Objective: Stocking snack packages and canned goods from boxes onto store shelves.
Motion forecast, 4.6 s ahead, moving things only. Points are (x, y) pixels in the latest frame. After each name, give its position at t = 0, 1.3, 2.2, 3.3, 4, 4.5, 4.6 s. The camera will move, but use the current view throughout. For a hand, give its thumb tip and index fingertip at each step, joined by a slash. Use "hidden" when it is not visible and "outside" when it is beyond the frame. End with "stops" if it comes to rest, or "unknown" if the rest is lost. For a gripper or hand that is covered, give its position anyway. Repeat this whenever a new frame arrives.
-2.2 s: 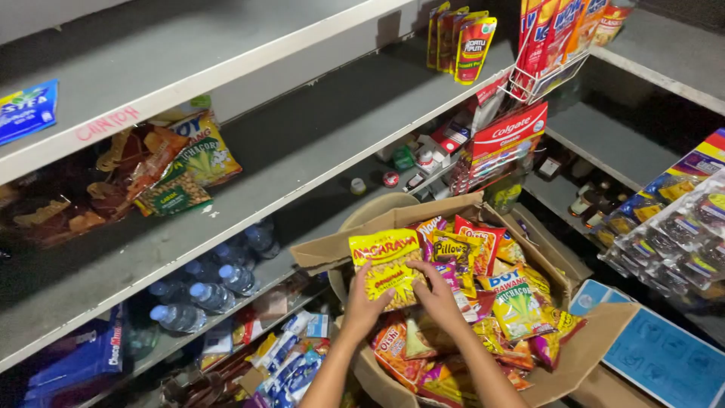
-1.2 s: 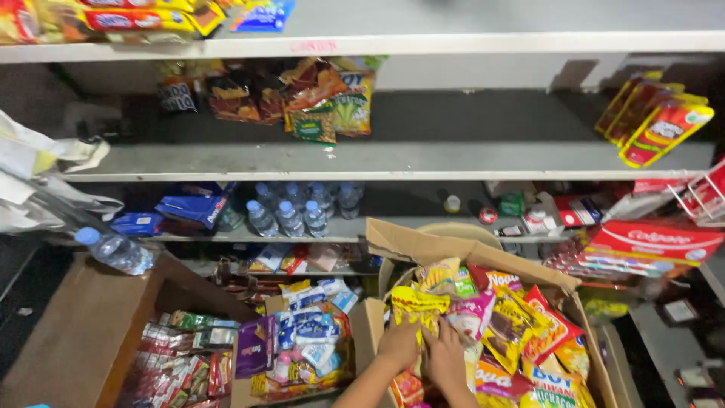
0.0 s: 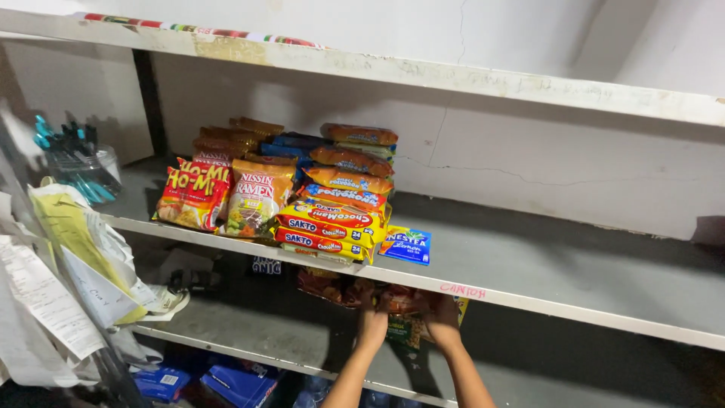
black and orange Piattos bag: (399, 301) outside outside hidden outside stops
green Nagaraya garlic nut pack: (402, 330) (402, 330) (402, 330) (389, 346) outside outside outside
left hand: (387, 294)/(381, 287) outside outside (377, 355)/(361, 327) outside outside outside
right hand: (417, 296)/(422, 289) outside outside (391, 384)/(398, 346) outside outside outside

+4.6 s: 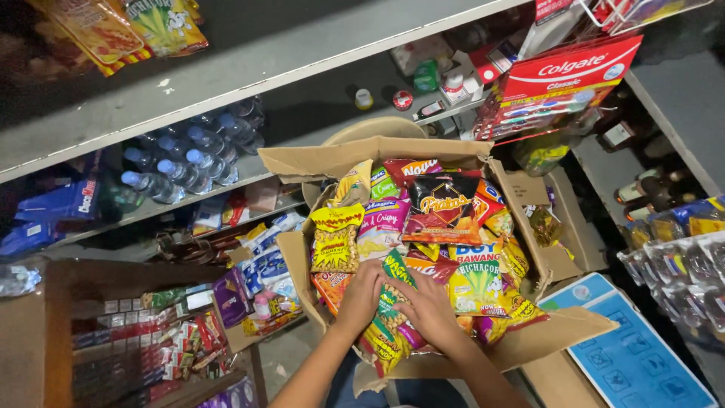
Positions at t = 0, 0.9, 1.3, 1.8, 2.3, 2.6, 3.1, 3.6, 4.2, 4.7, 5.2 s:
green Nagaraya garlic nut pack: (392, 292) hidden hidden hidden hidden hidden (419, 297) stops
Boy Bawang Chichacorn bag: (164, 23) (164, 23) (164, 23) (194, 48) (176, 75) (319, 166) (467, 325) (467, 322) hidden hidden hidden
green Magic chips bag: (212, 6) (212, 6) (212, 6) (212, 6) (212, 6) (212, 6) (212, 6) (212, 6) (212, 6) (212, 6) outside
left hand: (385, 279)/(381, 264) (355, 243)/(365, 228) (220, 125)/(202, 98) (207, 81)/(161, 60) (179, 95)/(149, 66) (321, 185)/(316, 139) (448, 322)/(469, 304) (446, 329)/(473, 306) (404, 287)/(408, 263) (251, 148)/(248, 128) (241, 59)/(228, 42)
right hand: (395, 308)/(390, 277) (364, 234)/(358, 228) (231, 122)/(229, 104) (226, 65)/(234, 36) (227, 89)/(237, 63) (355, 187)/(376, 153) (462, 344)/(483, 324) (460, 330)/(481, 311) (432, 280)/(435, 267) (284, 146)/(286, 130) (216, 46)/outside

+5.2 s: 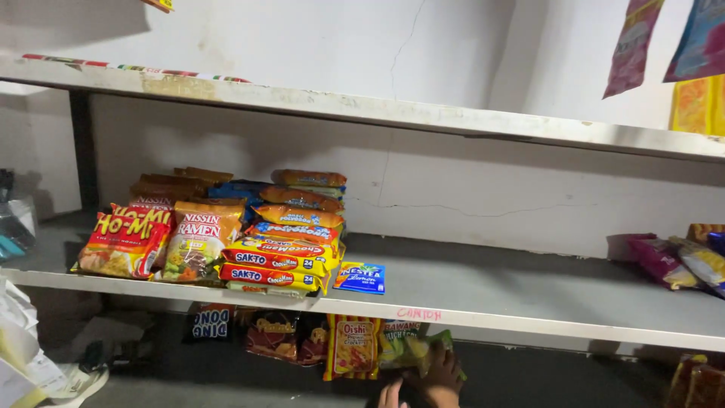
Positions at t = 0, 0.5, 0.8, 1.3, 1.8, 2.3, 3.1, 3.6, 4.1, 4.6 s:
green Magic chips bag: (434, 351) (405, 397) outside outside outside outside stops
striped Oishi prawn crackers bag: (352, 347) (352, 347) (352, 347) (352, 347) (352, 347) (352, 347) (352, 347) (336, 367) outside outside
left hand: (407, 389)/(401, 371) (393, 383)/(388, 372) outside outside outside outside outside (326, 398)/(316, 379) outside outside
right hand: (407, 375)/(442, 337) outside/(408, 385) outside outside outside outside outside (342, 387)/(347, 376) outside outside

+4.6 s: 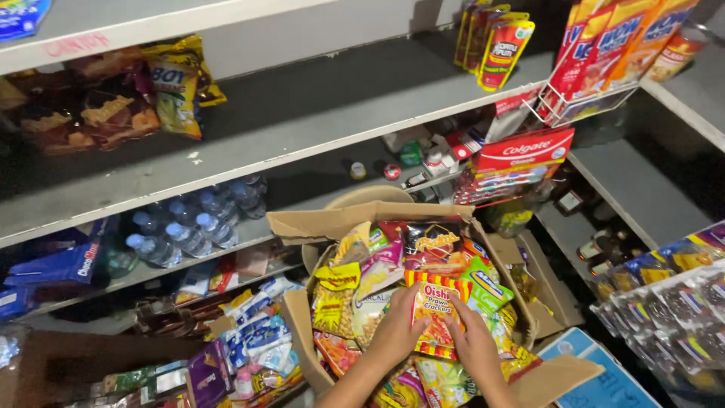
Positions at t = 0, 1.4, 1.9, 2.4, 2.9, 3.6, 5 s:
striped Oishi prawn crackers bag: (436, 312) (442, 305) (439, 322) hidden hidden hidden (474, 279)
Boy Bawang Chichacorn bag: (176, 93) (176, 93) (176, 93) (176, 93) (176, 93) (183, 121) (381, 354)
left hand: (427, 321)/(413, 282) (435, 288)/(422, 254) (432, 302)/(422, 278) (324, 245)/(323, 224) (206, 177)/(198, 156) (161, 165)/(138, 144) (392, 383)/(366, 327)
right hand: (447, 319)/(453, 296) (428, 262)/(423, 239) (434, 276)/(424, 246) (339, 245)/(334, 229) (218, 175)/(214, 153) (206, 147)/(217, 125) (396, 357)/(388, 323)

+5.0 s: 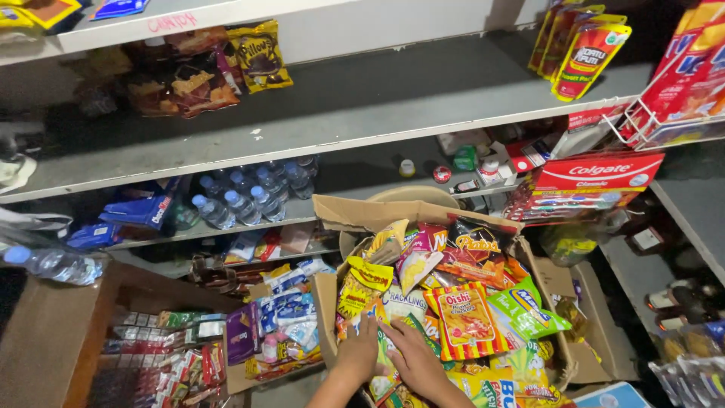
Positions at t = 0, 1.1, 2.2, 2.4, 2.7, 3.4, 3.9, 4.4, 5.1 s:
Boy Bawang Chichacorn bag: (374, 346) hidden hidden hidden (370, 318) stops
black and red Piattos bag: (202, 88) (202, 88) (272, 132) (347, 177) (443, 258) (468, 333) (461, 329) hidden hidden
left hand: (383, 377)/(370, 318) (276, 178)/(262, 160) (245, 130)/(237, 112) (328, 178)/(321, 157) (430, 253)/(423, 227) (452, 353)/(454, 304) (448, 346)/(456, 305) (397, 283)/(406, 264) (228, 143)/(205, 123)
right hand: (389, 353)/(387, 319) (271, 195)/(263, 181) (294, 124)/(303, 116) (371, 173)/(373, 169) (467, 252)/(468, 248) (475, 329)/(483, 302) (468, 322)/(472, 299) (398, 268)/(404, 254) (241, 127)/(253, 100)

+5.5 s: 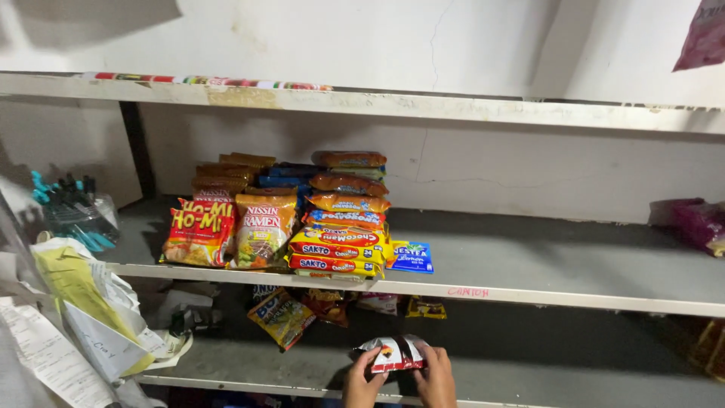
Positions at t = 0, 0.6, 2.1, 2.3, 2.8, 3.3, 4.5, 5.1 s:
black and red Piattos bag: (392, 354) outside outside outside hidden hidden hidden outside
Boy Bawang Chichacorn bag: (281, 317) (281, 317) (281, 317) (281, 317) (281, 317) (281, 317) outside outside
left hand: (386, 373)/(378, 347) outside/(546, 403) outside outside outside (319, 363)/(303, 344) outside/(437, 385) outside
right hand: (414, 374)/(420, 342) outside outside outside outside unknown

